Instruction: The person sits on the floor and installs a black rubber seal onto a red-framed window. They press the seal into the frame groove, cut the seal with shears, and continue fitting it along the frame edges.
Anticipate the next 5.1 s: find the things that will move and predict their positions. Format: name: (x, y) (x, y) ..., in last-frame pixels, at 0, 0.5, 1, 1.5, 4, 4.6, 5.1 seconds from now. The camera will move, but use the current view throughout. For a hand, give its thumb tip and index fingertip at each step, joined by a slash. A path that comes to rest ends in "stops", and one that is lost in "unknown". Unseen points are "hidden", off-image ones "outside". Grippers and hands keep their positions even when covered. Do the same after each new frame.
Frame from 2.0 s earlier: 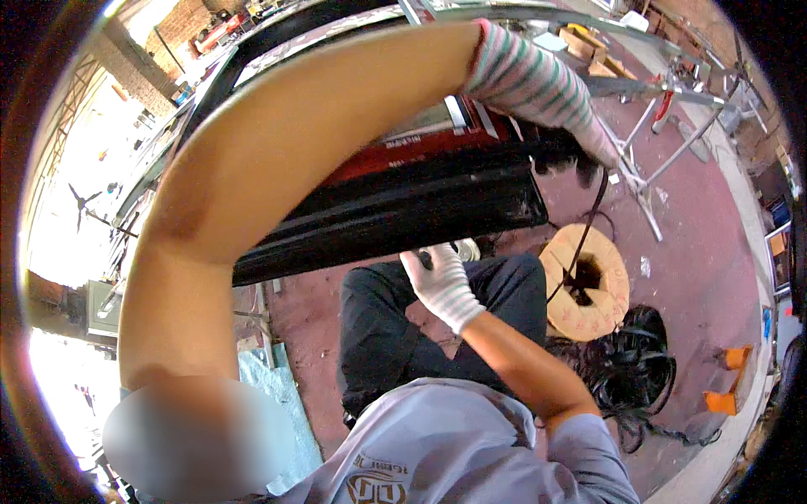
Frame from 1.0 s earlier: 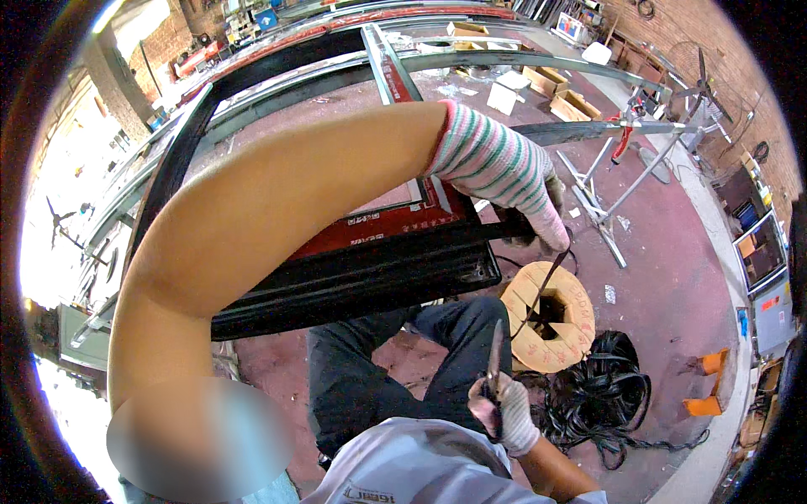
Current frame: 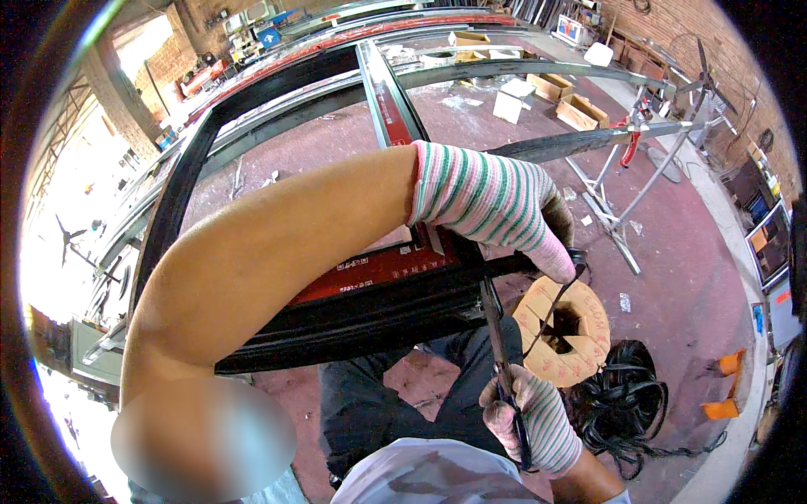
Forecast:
metal shears with dark handles: (503, 373) (503, 368) (504, 363) (506, 361) (514, 398) (367, 446) (480, 400)
long black rubber seal strip: (575, 270) (577, 269) (578, 268) (578, 267) hidden (246, 437) hidden
right hand: (494, 393)/(483, 399) (487, 393)/(480, 393) (489, 393)/(487, 395) (496, 379)/(485, 388) (499, 396)/(514, 385) (377, 465)/(386, 438) (453, 406)/(461, 404)

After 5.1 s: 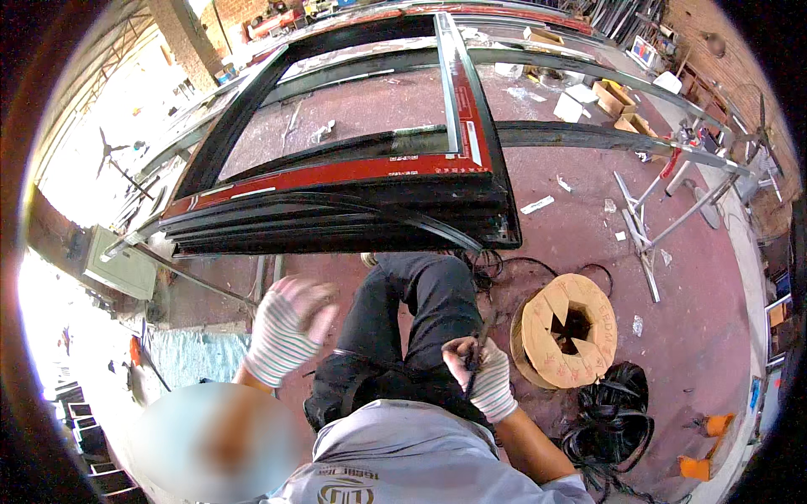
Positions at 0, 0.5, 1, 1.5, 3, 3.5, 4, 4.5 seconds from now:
metal shears with dark handles: (477, 355) (533, 336) (561, 318) (602, 219) (512, 354) (508, 355) stops
left hand: (327, 311)/(323, 293) (441, 273)/(429, 265) (451, 198)/(460, 240) (447, 214)/(453, 254) (461, 272)/(463, 254) (458, 275)/(458, 260) stops
right hand: (450, 355)/(458, 355) (480, 338)/(495, 336) (501, 322)/(511, 316) (509, 242)/(527, 236) (487, 386)/(496, 384) (497, 369)/(485, 385) (480, 391)/(482, 387) (483, 386)/(480, 387)

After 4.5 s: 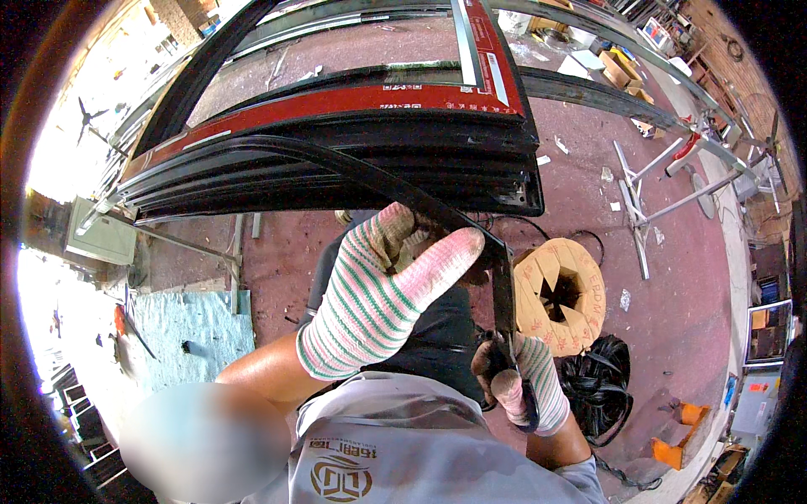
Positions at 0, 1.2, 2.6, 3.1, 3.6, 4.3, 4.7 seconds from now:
metal shears with dark handles: (506, 336) (499, 338) (512, 334) (577, 252) (604, 282) (458, 243) hidden
short black rubber seal piece: (378, 176) (376, 179) (372, 194) (363, 191) (368, 193) (349, 192) (349, 192)
left hand: (465, 242)/(467, 227) (471, 245)/(470, 226) (458, 253)/(461, 248) (459, 264)/(456, 254) (462, 262)/(462, 248) (421, 312)/(428, 291) (386, 332)/(396, 308)
right hand: (482, 369)/(477, 368) (472, 367)/(472, 376) (472, 366)/(466, 357) (487, 281)/(496, 261) (548, 281)/(549, 272) (441, 247)/(459, 242) (404, 235)/(401, 219)

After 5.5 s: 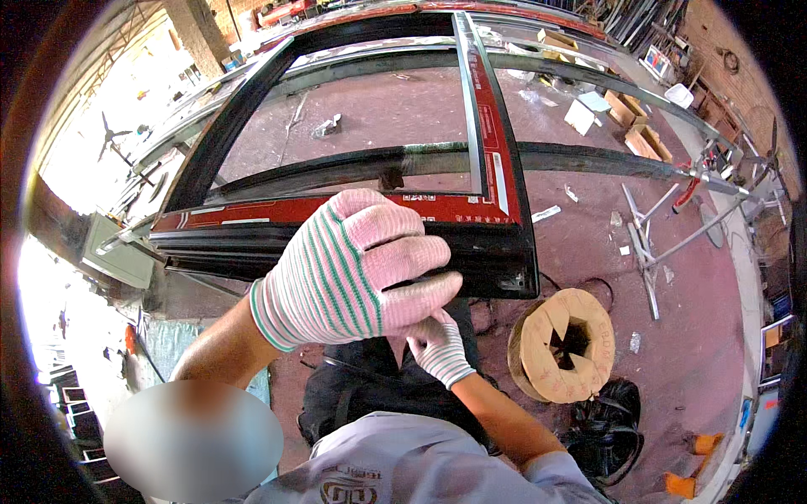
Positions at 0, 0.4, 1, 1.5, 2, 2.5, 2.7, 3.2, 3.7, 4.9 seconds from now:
short black rubber seal piece: (422, 267) (451, 274) (462, 238) (480, 238) (452, 233) (445, 231) (444, 233) (442, 244) (434, 246) hidden
left hand: (423, 313)/(450, 286) (411, 296)/(443, 282) (445, 253)/(487, 235) (480, 264)/(489, 237) (485, 247)/(466, 152) (492, 242)/(511, 159) (489, 240)/(506, 163) (474, 248)/(503, 184) (440, 245)/(418, 191) (403, 234)/(380, 194)

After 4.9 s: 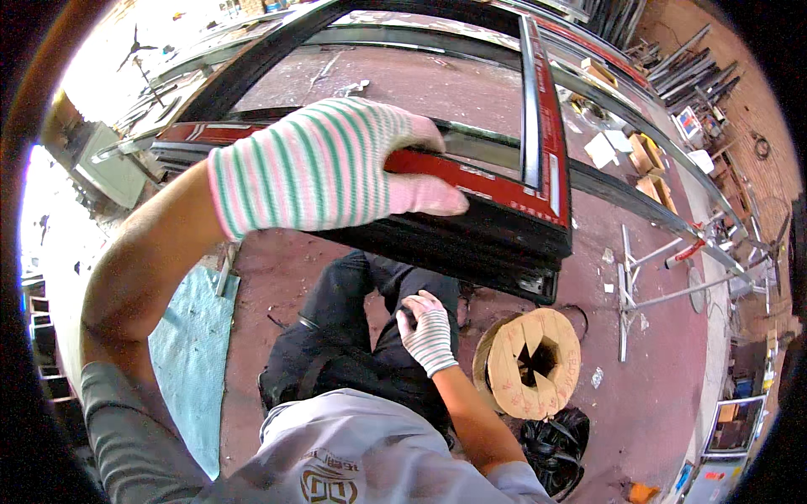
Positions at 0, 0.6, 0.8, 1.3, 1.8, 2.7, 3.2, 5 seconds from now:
red and black window frame: (391, 107) (391, 107) (391, 107) (391, 107) (391, 107) (391, 107) (391, 107) (332, 91)
left hand: (439, 205)/(420, 158) (388, 197)/(382, 143) (384, 193)/(372, 143) (436, 210)/(395, 159) (419, 191)/(385, 153) (323, 166)/(312, 134) (335, 172)/(329, 140) (358, 183)/(343, 155)
right hand: (400, 312)/(406, 301) (399, 311)/(404, 301) (399, 311)/(404, 301) (406, 312)/(411, 300) (403, 308)/(407, 298) (394, 305)/(398, 295) (397, 307)/(401, 296) (469, 305)/(471, 294)

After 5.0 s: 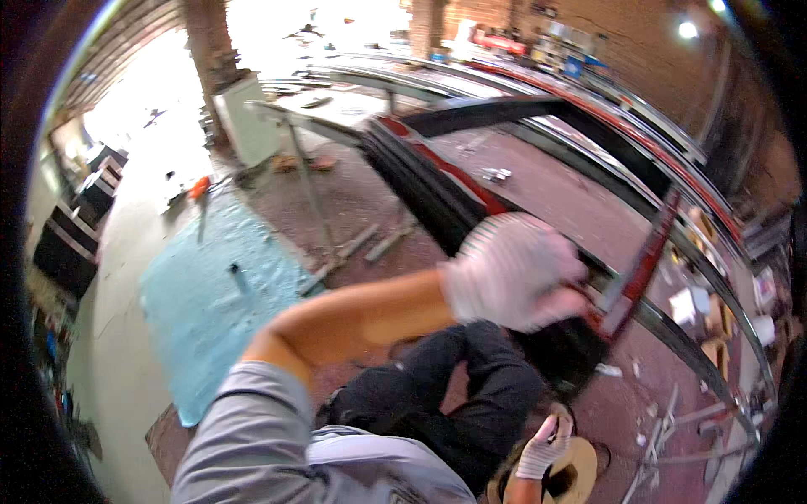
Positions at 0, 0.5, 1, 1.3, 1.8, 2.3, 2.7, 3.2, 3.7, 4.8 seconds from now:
red and black window frame: (536, 202) (548, 195) (584, 221) (566, 208) (552, 214) (559, 215) stops
metal shears with dark handles: hidden hidden hidden hidden hidden (539, 323) (548, 321) (479, 398) (535, 423) hidden
long black rubber seal strip: (411, 385) (411, 385) (411, 385) (411, 385) (411, 385) (411, 385) (403, 381) (440, 396) (419, 372) (432, 361)
left hand: (576, 309)/(561, 278) (520, 328)/(521, 256) (423, 261)/(414, 185) (412, 227)/(399, 156) (415, 213)/(388, 159) (379, 379)/(385, 365) (359, 374)/(356, 367) (412, 376)/(413, 363) (381, 359)/(380, 352) (321, 250)/(318, 248)
right hand: (553, 418)/(557, 410) (603, 200)/(607, 211) (562, 273)/(597, 262) (534, 269)/(580, 248) (562, 273)/(598, 245) (524, 354)/(555, 339) (531, 312)/(554, 321) (459, 410)/(475, 406) (515, 425)/(520, 430) (600, 474)/(605, 477)

